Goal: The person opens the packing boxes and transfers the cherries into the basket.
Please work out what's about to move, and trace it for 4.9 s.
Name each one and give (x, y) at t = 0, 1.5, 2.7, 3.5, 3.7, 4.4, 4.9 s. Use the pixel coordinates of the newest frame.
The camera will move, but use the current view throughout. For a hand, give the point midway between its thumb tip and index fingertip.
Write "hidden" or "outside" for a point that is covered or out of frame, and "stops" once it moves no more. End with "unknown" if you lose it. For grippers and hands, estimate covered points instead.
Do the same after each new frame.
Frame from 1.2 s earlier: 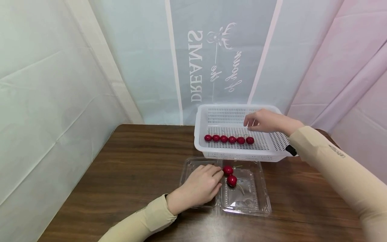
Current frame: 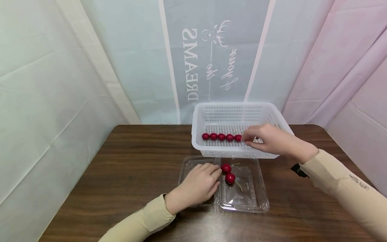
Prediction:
right hand: (248, 144) (239, 172) (233, 182) (233, 185) stops

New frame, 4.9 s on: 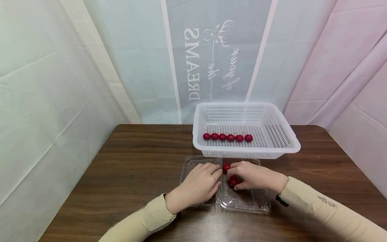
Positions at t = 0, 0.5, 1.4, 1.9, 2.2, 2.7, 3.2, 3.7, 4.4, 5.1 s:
red cherry: (233, 181) (234, 180) (239, 171) (242, 162) (245, 157) (248, 148) (249, 139) (247, 132) (245, 126) (244, 122)
right hand: (235, 187) (235, 185) (239, 175) (242, 166) (244, 159) (248, 151) (249, 142) (247, 134) (248, 128) (246, 125)

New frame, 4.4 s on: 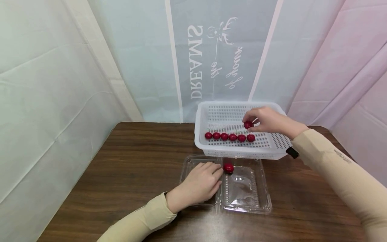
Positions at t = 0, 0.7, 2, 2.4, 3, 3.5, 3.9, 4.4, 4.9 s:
red cherry: (248, 125) (246, 121) (255, 128) (258, 133) (258, 136) stops
right hand: (250, 127) (248, 124) (258, 130) (262, 135) (261, 138) (260, 138) (259, 137) (258, 130) (258, 124)

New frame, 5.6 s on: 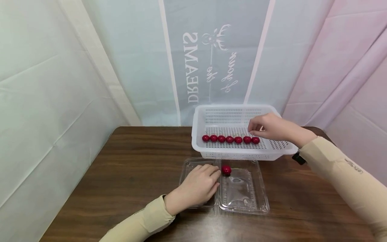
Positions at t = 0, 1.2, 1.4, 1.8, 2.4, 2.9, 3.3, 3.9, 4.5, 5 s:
right hand: (255, 134) (250, 155) (248, 160) (241, 168) (235, 171) (232, 170) (230, 172) (230, 177) stops

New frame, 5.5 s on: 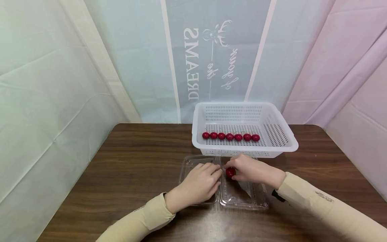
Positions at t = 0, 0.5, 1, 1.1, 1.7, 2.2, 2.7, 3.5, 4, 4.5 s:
red cherry: (230, 172) (235, 173) (238, 172) (239, 171) (244, 165) (247, 159) (248, 149) (248, 136) (245, 130) (243, 125)
right hand: (232, 175) (236, 176) (240, 175) (241, 174) (247, 168) (249, 162) (250, 151) (250, 138) (247, 132) (246, 129)

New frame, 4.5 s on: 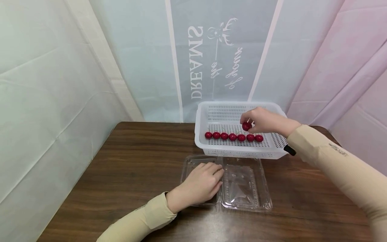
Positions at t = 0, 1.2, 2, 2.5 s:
red cherry: (247, 126) (253, 123) (259, 127) hidden
right hand: (250, 129) (256, 125) (263, 129) unknown

